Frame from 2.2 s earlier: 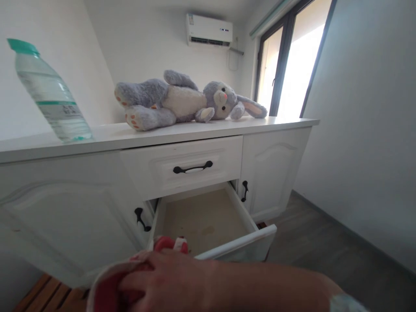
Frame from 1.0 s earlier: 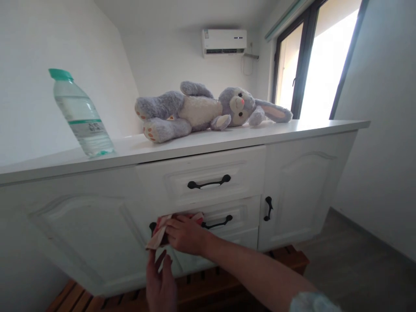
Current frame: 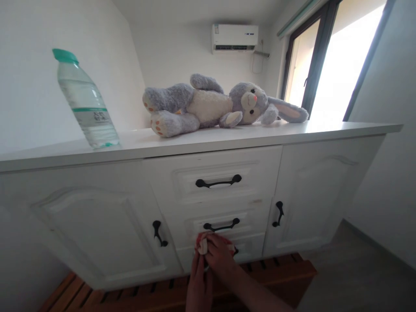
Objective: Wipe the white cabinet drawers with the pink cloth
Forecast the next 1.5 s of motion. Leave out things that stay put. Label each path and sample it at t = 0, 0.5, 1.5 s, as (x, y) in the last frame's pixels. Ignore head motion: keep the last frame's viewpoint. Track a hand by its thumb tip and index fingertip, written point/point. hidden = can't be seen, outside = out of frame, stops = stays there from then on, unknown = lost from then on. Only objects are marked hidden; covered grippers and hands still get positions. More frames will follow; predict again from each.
pink cloth: (207, 243) (188, 227) (221, 235)
left hand: (205, 267)/(203, 251) (190, 259)/(185, 239) (221, 269)/(216, 241)
right hand: (200, 254)/(197, 248) (186, 239)/(181, 228) (221, 243)/(213, 236)

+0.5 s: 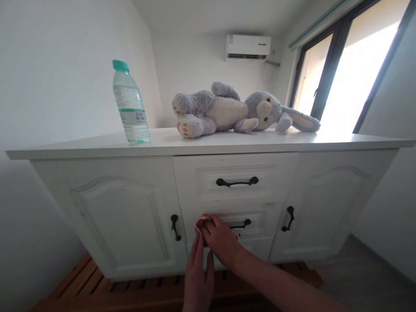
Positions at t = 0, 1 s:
pink cloth: (204, 224) (232, 235)
left hand: (206, 253)/(201, 234) (232, 268)/(227, 240)
right hand: (201, 234)/(198, 224) (232, 243)/(225, 235)

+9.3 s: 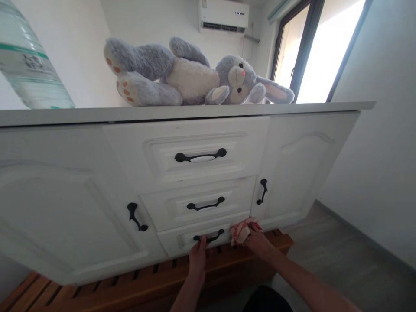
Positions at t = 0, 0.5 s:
pink cloth: (242, 231) (190, 253)
left hand: (205, 235)/(208, 241) (184, 260)/(191, 256)
right hand: (244, 240)/(235, 238) (181, 267)/(174, 266)

